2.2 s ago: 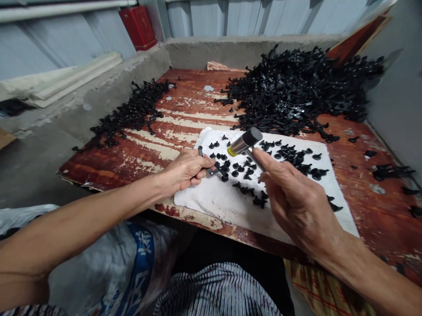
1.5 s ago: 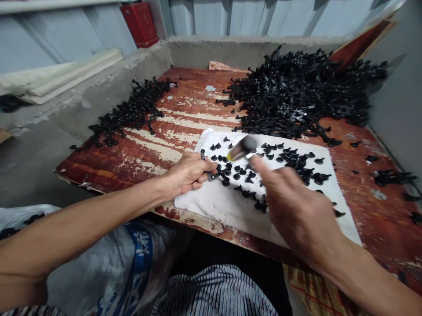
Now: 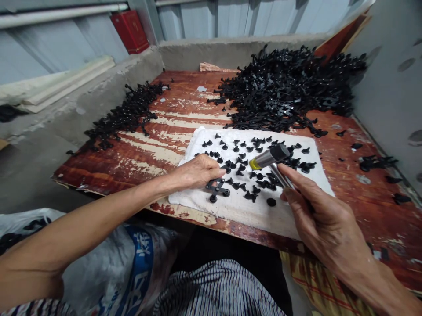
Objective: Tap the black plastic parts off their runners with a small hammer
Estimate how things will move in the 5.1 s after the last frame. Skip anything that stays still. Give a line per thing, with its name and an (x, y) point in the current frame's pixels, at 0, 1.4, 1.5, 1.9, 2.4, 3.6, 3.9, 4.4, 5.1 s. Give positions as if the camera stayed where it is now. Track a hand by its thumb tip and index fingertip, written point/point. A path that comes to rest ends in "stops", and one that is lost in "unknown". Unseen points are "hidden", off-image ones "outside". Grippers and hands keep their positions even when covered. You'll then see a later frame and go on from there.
small hammer with yellow tip: (273, 163) (240, 157) (258, 142) (243, 152) (240, 144) (233, 157) (243, 160) (246, 162) (230, 153)
black plastic runner with parts: (217, 188) (215, 188) (216, 188) (214, 190) (215, 172) (202, 175) stops
left hand: (226, 172)/(214, 186) (224, 173)/(213, 184) (226, 173)/(213, 184) (226, 175)/(212, 184) (203, 161)/(200, 172) (200, 167)/(196, 174) (203, 168)/(197, 175) (203, 168)/(199, 175) (203, 167)/(196, 173)
right hand: (290, 193)/(277, 167) (268, 184)/(248, 161) (273, 182)/(253, 155) (259, 177)/(248, 154) (237, 167)/(236, 166) (228, 176)/(231, 182) (238, 181)/(242, 187) (242, 182)/(246, 187) (243, 176)/(231, 155)

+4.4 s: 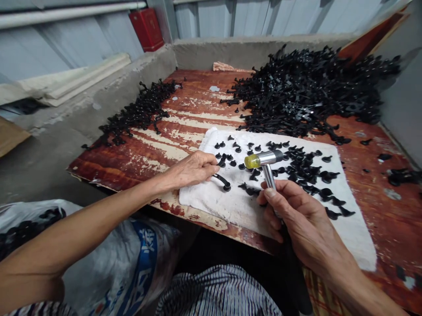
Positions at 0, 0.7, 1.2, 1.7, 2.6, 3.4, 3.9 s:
small hammer with yellow tip: (266, 168) (247, 157) (232, 147) (246, 135) (229, 151) (370, 151) (382, 152)
left hand: (217, 170)/(212, 177) (217, 170)/(209, 175) (216, 170)/(208, 175) (217, 170)/(208, 175) (219, 170)/(210, 175) (259, 117)/(260, 111) (277, 99)/(279, 91)
right hand: (262, 189)/(263, 194) (261, 182)/(248, 158) (257, 176)/(239, 151) (263, 171)/(244, 143) (258, 175)/(237, 155) (379, 168)/(373, 158) (386, 168)/(380, 161)

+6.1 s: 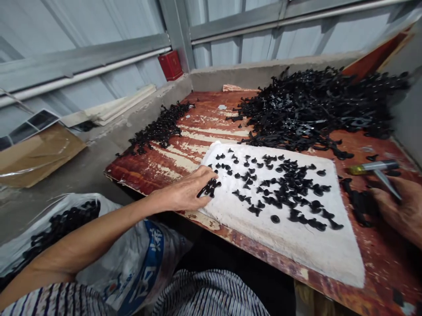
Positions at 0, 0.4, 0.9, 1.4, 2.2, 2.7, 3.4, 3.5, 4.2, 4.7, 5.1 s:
small hammer with yellow tip: hidden hidden hidden hidden (215, 159) (223, 153) (231, 171) (231, 173) (236, 178) stops
black plastic runner with parts: (210, 187) (211, 187) (203, 176) (211, 177) (201, 179) (200, 168) (195, 163) stops
left hand: (206, 195)/(219, 182) (213, 190)/(217, 184) (209, 177)/(203, 165) (212, 180)/(210, 165) (213, 176)/(208, 174) (205, 165)/(201, 162) (202, 161)/(202, 159) (204, 162)/(202, 160) stops

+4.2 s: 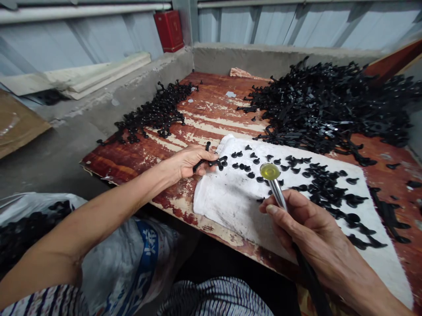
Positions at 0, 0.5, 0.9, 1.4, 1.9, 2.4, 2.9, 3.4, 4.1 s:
small hammer with yellow tip: (275, 186) (274, 186) (272, 185) (271, 186) (271, 185) (269, 184) (268, 182) (248, 152) (254, 129)
right hand: (265, 204)/(264, 210) (264, 204)/(265, 209) (264, 205)/(265, 209) (264, 204)/(266, 208) (265, 204)/(267, 210) (262, 200)/(265, 208) (265, 201)/(268, 208) (266, 178)/(251, 154) (265, 167)/(249, 141)

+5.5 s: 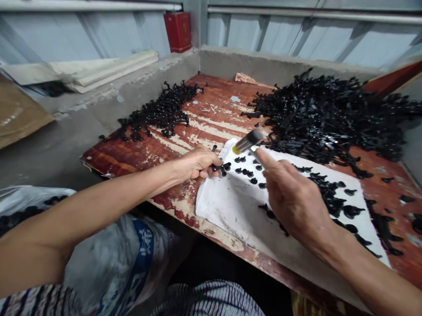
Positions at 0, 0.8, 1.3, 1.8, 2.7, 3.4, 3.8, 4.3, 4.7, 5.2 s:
small hammer with yellow tip: (253, 147) (292, 156) (304, 167) (297, 168) (275, 158) (262, 131) (272, 124) (278, 121) (247, 149) (241, 151)
black plastic runner with parts: (219, 166) (226, 147) (228, 151) (228, 151) (230, 149) (230, 150) (230, 149) (231, 150) (230, 150) (226, 151)
left hand: (220, 164)/(220, 162) (232, 145)/(232, 145) (234, 149)/(233, 147) (233, 149)/(232, 148) (233, 147)/(232, 147) (231, 149)/(230, 150) stops
right hand: (265, 178)/(250, 156) (305, 186)/(296, 158) (315, 199)/(308, 169) (311, 198)/(302, 170) (295, 187)/(282, 164) (278, 162)/(266, 137) (282, 158)/(270, 132) (286, 158)/(274, 131) (273, 169)/(258, 146) (270, 172)/(254, 151)

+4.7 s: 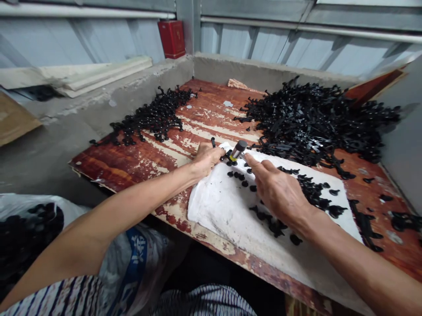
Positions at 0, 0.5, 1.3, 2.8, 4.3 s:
small hammer with yellow tip: (239, 154) (233, 156) (288, 168) (280, 185) (250, 154)
black plastic runner with parts: (223, 154) (219, 155) (221, 182) stops
left hand: (223, 155)/(222, 155) (223, 154)/(221, 155) (222, 183)/(228, 179) (224, 172)/(222, 181) (224, 171)/(218, 181)
right hand: (263, 173)/(249, 151) (260, 177)/(245, 155) (308, 198)/(295, 173) (299, 214)/(286, 190) (275, 183)/(258, 157)

